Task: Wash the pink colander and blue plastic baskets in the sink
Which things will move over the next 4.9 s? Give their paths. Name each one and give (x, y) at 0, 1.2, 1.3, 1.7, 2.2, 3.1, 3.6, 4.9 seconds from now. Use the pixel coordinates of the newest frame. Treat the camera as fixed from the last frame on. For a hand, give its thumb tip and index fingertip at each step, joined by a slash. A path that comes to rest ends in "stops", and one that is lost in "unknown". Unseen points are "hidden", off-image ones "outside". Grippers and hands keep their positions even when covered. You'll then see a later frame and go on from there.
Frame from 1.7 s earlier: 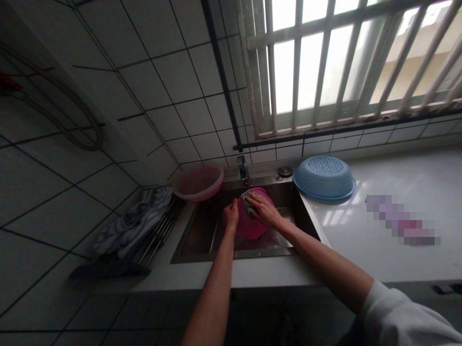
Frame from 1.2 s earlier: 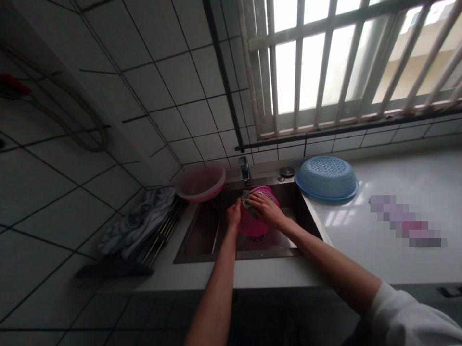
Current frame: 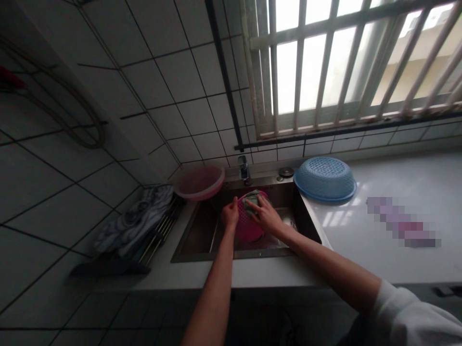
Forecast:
pink plastic colander: (253, 218) (255, 213) (256, 212) (259, 212) (256, 218) (257, 210) (253, 220) (254, 219)
green scouring cloth: (250, 203) (260, 196) (253, 199) (265, 195) (248, 205) (264, 197) (247, 206) (252, 202)
right hand: (253, 213)/(247, 199) (260, 202)/(257, 189) (255, 210)/(249, 197) (267, 197)/(264, 188) (251, 217)/(241, 207) (264, 197)/(262, 186) (251, 215)/(243, 202) (254, 212)/(247, 203)

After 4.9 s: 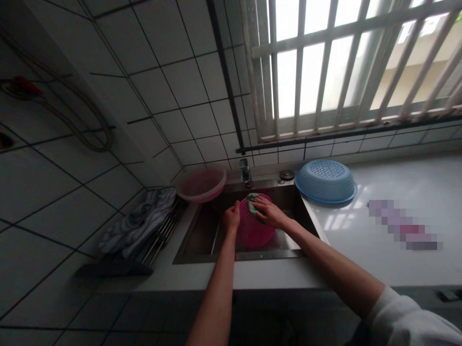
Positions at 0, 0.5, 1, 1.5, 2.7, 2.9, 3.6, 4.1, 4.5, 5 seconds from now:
pink plastic colander: (256, 221) (261, 221) (254, 213) (252, 210) (252, 215) (252, 216) (259, 227) stops
green scouring cloth: (253, 204) (248, 208) (271, 196) (280, 188) (272, 213) (271, 205) (259, 202) (257, 206) (257, 206) (256, 202)
left hand: (237, 202)/(242, 211) (241, 200)/(244, 211) (228, 199)/(234, 212) (224, 199)/(231, 212) unknown
right hand: (255, 214)/(248, 205) (251, 219)/(245, 205) (271, 194)/(266, 197) (289, 181)/(275, 185) (277, 209)/(279, 209) (277, 205)/(277, 199) (265, 199)/(262, 195) (260, 208)/(254, 205) stops

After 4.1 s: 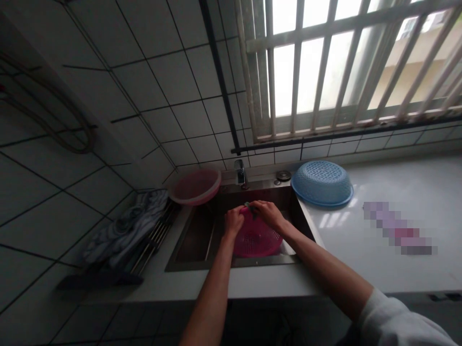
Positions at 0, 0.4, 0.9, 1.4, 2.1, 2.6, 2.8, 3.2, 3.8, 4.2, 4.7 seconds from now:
pink plastic colander: (256, 232) (259, 234) (257, 233) (257, 236) (259, 230) (255, 228) (255, 229) (257, 230) (255, 222) (258, 231) (258, 234)
green scouring cloth: (253, 209) (252, 208) (251, 205) (249, 209) (262, 204) (267, 205) (257, 205) (259, 203) (271, 201) (257, 206) (257, 210)
left hand: (240, 214)/(246, 208) (243, 215)/(250, 207) (241, 215)/(248, 206) (242, 215)/(248, 208) (243, 212)/(245, 200) (239, 209)/(241, 204) (240, 208)/(243, 203) (241, 209)/(245, 204) (236, 208)/(233, 198) (243, 213)/(248, 205) (243, 213)/(248, 209)
right hand: (256, 211)/(249, 208) (257, 211)/(249, 207) (259, 209)/(251, 205) (256, 211)/(247, 206) (266, 206)/(259, 203) (267, 205)/(263, 199) (262, 204)/(255, 198) (262, 206)/(255, 201) (272, 201)/(267, 195) (260, 207)/(253, 203) (260, 209)/(254, 203)

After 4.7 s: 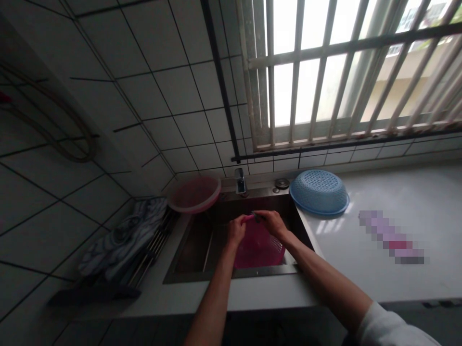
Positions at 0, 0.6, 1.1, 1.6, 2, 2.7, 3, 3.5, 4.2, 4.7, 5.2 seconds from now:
pink plastic colander: (258, 243) (259, 238) (255, 238) (256, 234) (255, 236) (258, 243) (255, 231) (257, 231) (261, 240) (257, 233) (257, 228)
green scouring cloth: (258, 218) (260, 214) (265, 216) (270, 213) (265, 216) (254, 218) (270, 210) (271, 210) (258, 211) (267, 210) (272, 208)
left hand: (244, 221)/(249, 217) (245, 221)/(246, 210) (239, 219)/(242, 216) (237, 218)/(239, 214) (238, 217)/(240, 212) (244, 221)/(248, 214) (235, 218)/(236, 213) (235, 217)/(234, 208) (240, 221)/(245, 214) (237, 220)/(233, 208) (235, 215)/(235, 212)
right hand: (260, 217)/(254, 212) (263, 216)/(257, 211) (265, 216)/(259, 210) (269, 213)/(265, 207) (265, 212)/(261, 206) (260, 218)/(253, 213) (270, 209)/(265, 203) (272, 209)/(268, 204) (264, 212)/(257, 207) (269, 210)/(264, 206) (273, 207)/(269, 201)

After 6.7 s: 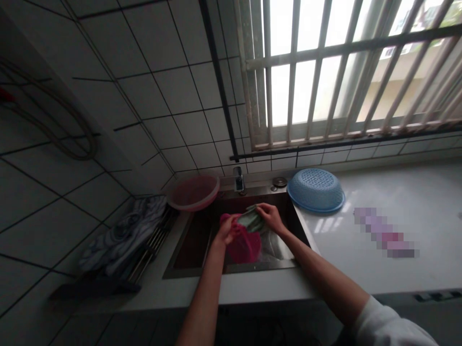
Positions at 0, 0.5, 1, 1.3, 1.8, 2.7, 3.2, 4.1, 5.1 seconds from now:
pink plastic colander: (242, 242) (250, 224) (254, 227) (255, 227) (254, 228) (252, 229) (252, 233) (251, 224) (254, 226)
green scouring cloth: (251, 220) (253, 226) (256, 232) (260, 219) (257, 231) (255, 215) (246, 221) (256, 210) (257, 212)
left hand: (239, 215)/(240, 219) (241, 224)/(245, 222) (252, 217)/(251, 222) (251, 215)/(251, 221) unknown

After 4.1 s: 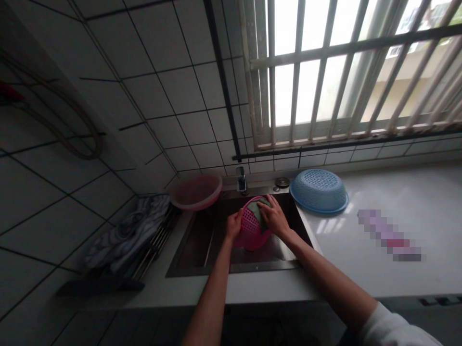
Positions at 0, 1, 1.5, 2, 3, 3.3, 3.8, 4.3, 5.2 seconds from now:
green scouring cloth: (258, 210) (259, 212) (249, 219) (261, 214) (259, 220) (258, 213) (251, 220) (260, 210) (249, 215)
left hand: (243, 209)/(242, 221) (236, 206)/(244, 217) (237, 211)/(238, 205) (233, 207)/(236, 220) (234, 212)/(238, 218) (238, 207)/(239, 221) (234, 212)/(238, 215) (233, 208)/(237, 221) (238, 208)/(241, 219)
right hand: (262, 210)/(257, 204) (246, 231)/(237, 228) (252, 220)/(246, 210) (262, 208)/(258, 201) (257, 214)/(251, 208) (247, 228)/(240, 223) (252, 221)/(246, 211) (261, 210)/(256, 201) (251, 223)/(244, 215)

